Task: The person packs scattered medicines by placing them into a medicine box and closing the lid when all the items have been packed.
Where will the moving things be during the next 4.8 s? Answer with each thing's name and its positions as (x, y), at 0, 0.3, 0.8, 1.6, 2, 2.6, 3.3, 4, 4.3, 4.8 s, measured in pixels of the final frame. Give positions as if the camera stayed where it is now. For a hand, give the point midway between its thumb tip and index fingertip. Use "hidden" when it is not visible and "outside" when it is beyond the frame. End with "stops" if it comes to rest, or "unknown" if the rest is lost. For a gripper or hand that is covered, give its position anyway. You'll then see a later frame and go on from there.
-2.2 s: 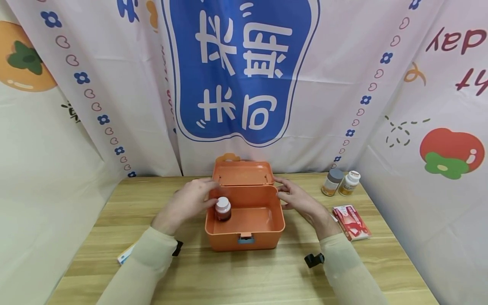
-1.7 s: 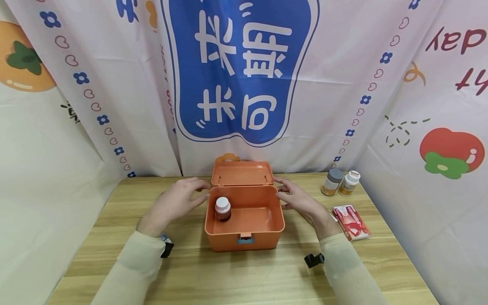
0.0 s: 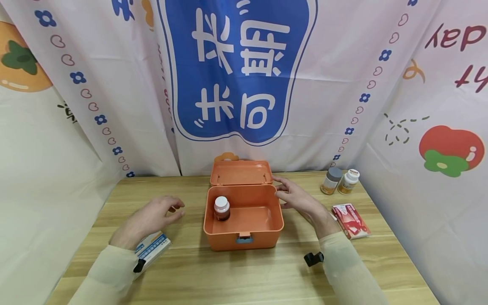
blue and white medicine carton: (150, 248) (150, 248) (150, 248) (149, 253) (151, 251) (157, 239) (169, 224) (182, 215) stops
left hand: (178, 211) (177, 218) (172, 230) (165, 240) (167, 238) (174, 231) (184, 222) stops

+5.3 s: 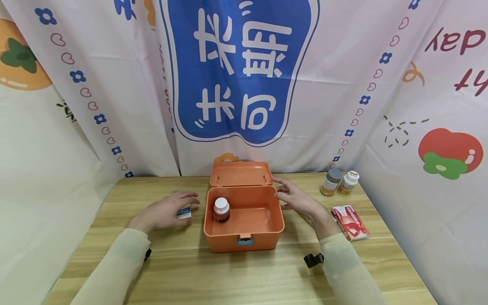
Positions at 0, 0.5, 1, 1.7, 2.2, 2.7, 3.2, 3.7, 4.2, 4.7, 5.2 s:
blue and white medicine carton: (180, 213) (180, 213) (180, 213) (172, 212) (173, 212) (174, 206) (174, 198) (176, 193) (184, 193) (196, 195) (207, 197)
left hand: (189, 212) (183, 210) (176, 213) (173, 217) (173, 216) (173, 210) (174, 203) (175, 198) (183, 198) (194, 201) (206, 203)

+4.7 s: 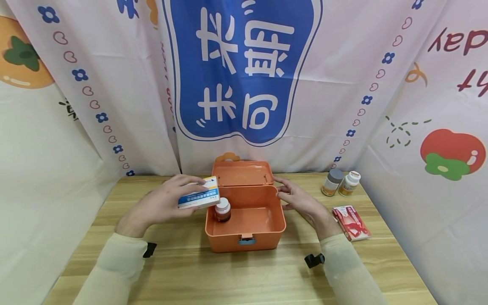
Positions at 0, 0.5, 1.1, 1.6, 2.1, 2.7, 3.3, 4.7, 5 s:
blue and white medicine carton: (197, 194) (209, 196) (222, 202) (232, 206) (237, 211) (239, 218) (238, 224) stops
left hand: (195, 200) (207, 202) (220, 209) (228, 212) (234, 217) (234, 225) (234, 229) (229, 235) (229, 236)

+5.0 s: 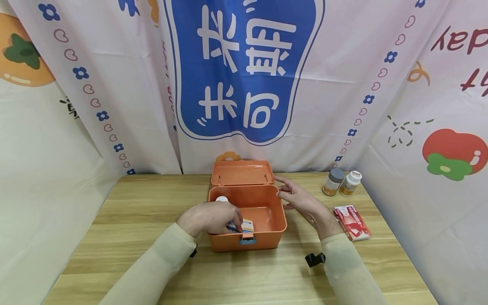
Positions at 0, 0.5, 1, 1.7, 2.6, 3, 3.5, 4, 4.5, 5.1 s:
left hand: (229, 235) (229, 234) (233, 230) (230, 213) (213, 199) (207, 188) stops

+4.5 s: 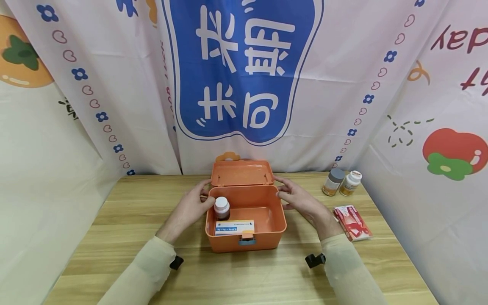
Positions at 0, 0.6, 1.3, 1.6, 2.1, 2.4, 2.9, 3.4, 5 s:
right hand: (267, 184) (271, 184) (285, 182) (292, 184) (299, 186) (302, 189) (300, 195) (299, 202) (296, 198)

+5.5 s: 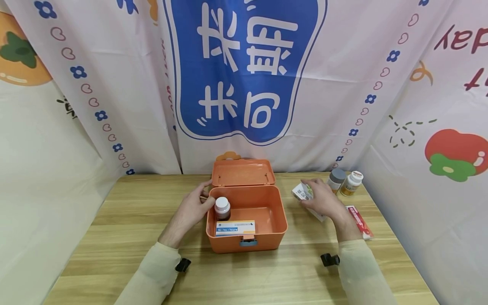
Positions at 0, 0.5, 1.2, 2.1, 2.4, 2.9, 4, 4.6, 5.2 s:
green and white medicine carton: (313, 201) (309, 192) (301, 184) (283, 181) (276, 182) (268, 185) (252, 203) (246, 210) (242, 218)
right hand: (293, 190) (290, 181) (282, 175) (266, 173) (259, 175) (250, 180) (235, 199) (228, 209) (226, 220)

